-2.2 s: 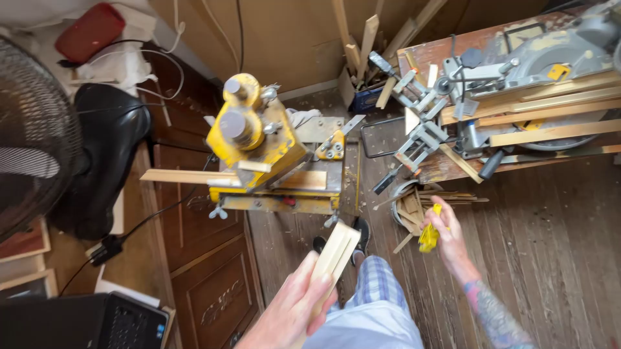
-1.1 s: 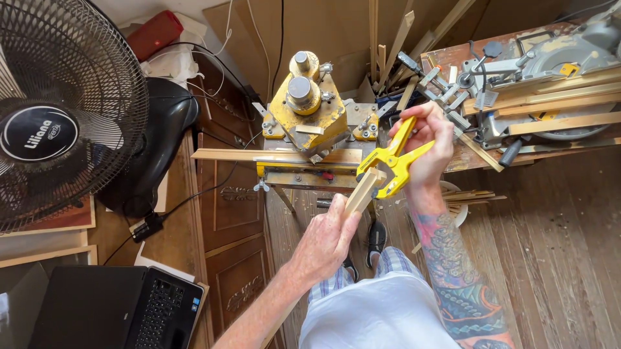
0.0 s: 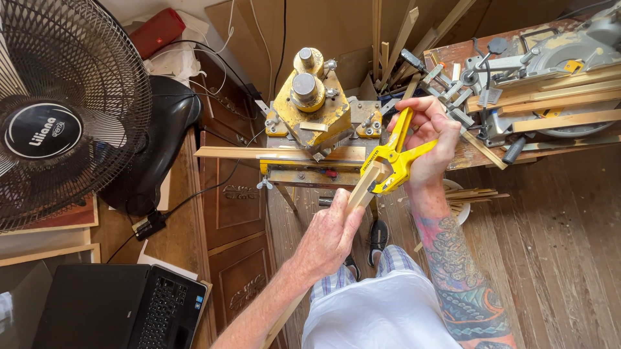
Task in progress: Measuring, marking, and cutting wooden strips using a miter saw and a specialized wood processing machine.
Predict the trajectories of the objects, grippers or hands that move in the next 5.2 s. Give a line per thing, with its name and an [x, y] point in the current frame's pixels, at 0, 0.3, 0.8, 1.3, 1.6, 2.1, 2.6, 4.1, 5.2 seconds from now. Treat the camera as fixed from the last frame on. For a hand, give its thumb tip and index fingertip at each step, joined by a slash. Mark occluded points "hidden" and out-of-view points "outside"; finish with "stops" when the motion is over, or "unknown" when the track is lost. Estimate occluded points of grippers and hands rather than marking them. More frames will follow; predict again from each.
yellow spring clamp: [398, 156] [396, 155] [395, 156] [407, 175] [361, 122] hidden hidden outside outside
long pale wooden strip: [296, 301] [295, 302] [295, 304] [363, 207] [292, 289] [179, 209] [227, 209] [262, 219] [272, 225]
short mitered wooden strip: [354, 196] [354, 195] [348, 201] [353, 210] [315, 178] [95, 159] [115, 178] [204, 204] [186, 210]
left hand: [358, 210]/[355, 214] [358, 210]/[355, 213] [355, 214]/[350, 220] [355, 232]/[356, 215] [318, 200]/[326, 167] outside outside [94, 154]/[120, 136] [40, 156]/[66, 136]
right hand: [442, 116]/[402, 103] [443, 112]/[398, 101] [461, 142]/[411, 124] [392, 198]/[407, 166] [390, 169]/[384, 164] [265, 239]/[259, 203] [301, 243]/[308, 215] [311, 249]/[329, 229] [330, 275]/[351, 254]

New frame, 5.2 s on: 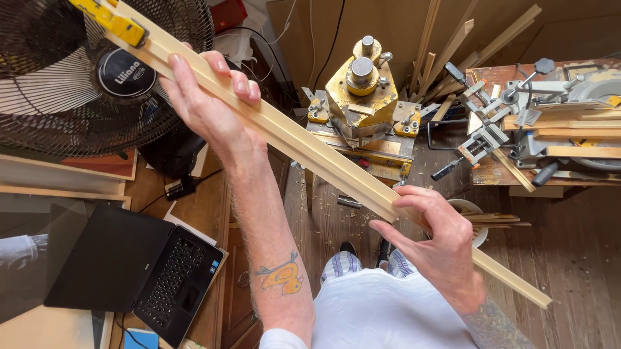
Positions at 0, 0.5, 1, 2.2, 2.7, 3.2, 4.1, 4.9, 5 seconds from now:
yellow spring clamp: [105, 15] [93, 18] [80, 26] outside [123, 105] [140, 144] [116, 168] [146, 180] [146, 182]
long pale wooden strip: [335, 162] [341, 163] [340, 166] [340, 166] [327, 207] [326, 217] [342, 215] [321, 221] [320, 223]
short mitered wooden strip: [267, 134] [263, 132] [254, 137] [237, 122] [245, 181] [251, 198] [244, 208] [253, 212] [254, 215]
left hand: [172, 59]/[185, 53] [166, 67]/[181, 58] [158, 73]/[172, 66] [372, 199]/[366, 166] [349, 225]/[341, 206] [337, 227]/[330, 212] [339, 223]/[329, 208] [330, 225]/[322, 216] [332, 227]/[324, 218]
right hand: [373, 224]/[397, 205] [382, 216]/[397, 205] [381, 213]/[391, 208] [384, 222]/[392, 194] [364, 242]/[364, 221] [350, 244]/[353, 221] [367, 226]/[364, 215] [368, 173]/[368, 166] [359, 170]/[362, 169]

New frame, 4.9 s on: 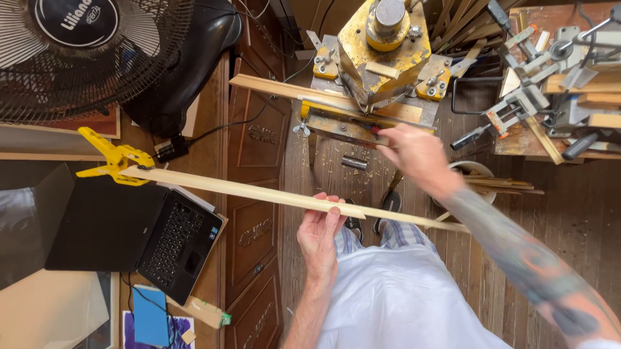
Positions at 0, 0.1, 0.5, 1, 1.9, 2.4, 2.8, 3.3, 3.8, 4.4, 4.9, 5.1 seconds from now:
yellow spring clamp: [115, 160] [116, 162] [109, 163] [20, 152] [10, 140] [12, 137] [48, 127] outside [12, 126] [19, 115] [46, 132] [65, 135]
long pale wooden strip: [325, 203] [324, 205] [320, 206] [313, 196] [314, 193] [315, 190] [313, 198] [297, 194] [296, 187] [298, 187] [307, 202] [310, 210]
short mitered wooden strip: [247, 193] [249, 195] [246, 197] [200, 189] [202, 183] [199, 179] [215, 181] [189, 185] [189, 178] [192, 173] [216, 185] [223, 189]
red and black marking pen: [371, 128] [368, 126] [366, 129] [396, 226] [393, 228] [409, 239] [380, 145] [380, 227] [384, 224] [385, 203] [359, 138] [348, 126]
left hand: [336, 210]/[327, 196] [338, 212]/[329, 198] [334, 214]/[326, 199] [318, 208]/[311, 187] [325, 208]/[319, 185] [319, 203]/[312, 179] [330, 213]/[323, 194] [318, 207]/[309, 186] [323, 204]/[313, 180] [326, 206]/[318, 183] [333, 215]/[324, 198] [336, 223]/[326, 205]
right hand: [382, 146]/[382, 137] [370, 138]/[373, 136] [370, 137]/[375, 136] [399, 229]/[395, 222] [395, 229]/[389, 222] [414, 243]/[410, 232] [384, 152]/[380, 144] [366, 220]/[362, 212] [374, 214]/[369, 206] [379, 202]/[376, 189] [367, 146]/[359, 141] [356, 136]/[350, 128]

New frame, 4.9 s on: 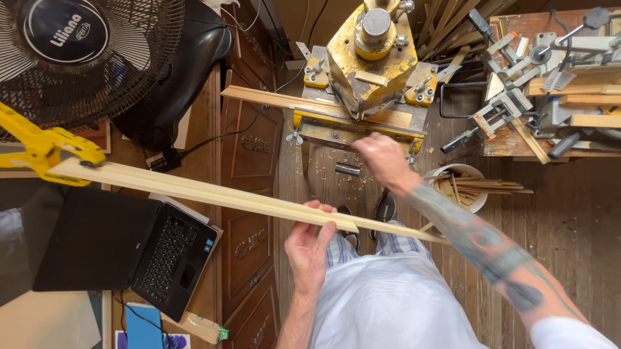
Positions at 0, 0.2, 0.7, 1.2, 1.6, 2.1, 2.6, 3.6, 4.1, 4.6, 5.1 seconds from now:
yellow spring clamp: [41, 149] [60, 151] [192, 62] outside outside [493, 151] [504, 137] stops
long pale wooden strip: [306, 210] [309, 218] [341, 191] [410, 172] [429, 206] [390, 221] [415, 205] [399, 110] [359, 98] [365, 147] [354, 114]
short mitered wooden strip: [213, 197] [221, 201] [285, 146] [401, 126] [458, 191] [412, 212] [446, 188] [605, 113] [522, 66] [512, 82] [512, 82]
red and black marking pen: [354, 145] [342, 133] [351, 138] stops
left hand: [332, 223]/[322, 206] [335, 231]/[324, 212] [374, 220]/[370, 206] [421, 215]/[427, 200] [414, 229]/[413, 211] [385, 235]/[380, 219] [404, 221]/[409, 194] [416, 163]/[417, 156] [407, 143]/[400, 121] [361, 143]/[346, 128] [319, 123]/[323, 108]
right hand: [362, 153]/[354, 148] [351, 143]/[345, 136] [279, 53]/[260, 36] unknown

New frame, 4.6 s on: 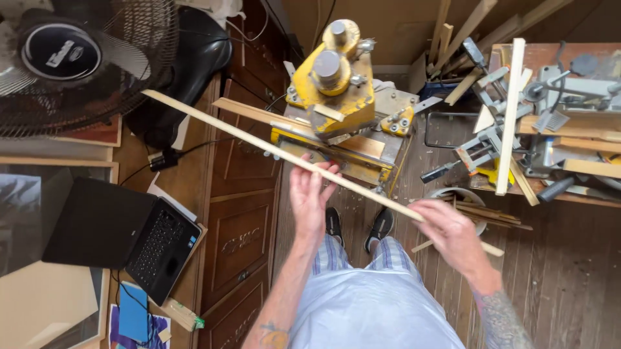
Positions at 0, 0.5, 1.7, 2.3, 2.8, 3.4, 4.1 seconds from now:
long pale wooden strip: [325, 174] [329, 137] [315, 130] [323, 132] stops
left hand: [316, 173]/[307, 155] [296, 142]/[302, 128] [299, 134]/[307, 122] [296, 132]/[299, 124] [296, 135]/[294, 119] [295, 132]/[292, 122] [301, 137]/[300, 127]
right hand: [417, 226]/[410, 212] [385, 152]/[381, 145] [382, 139]/[380, 149] stops

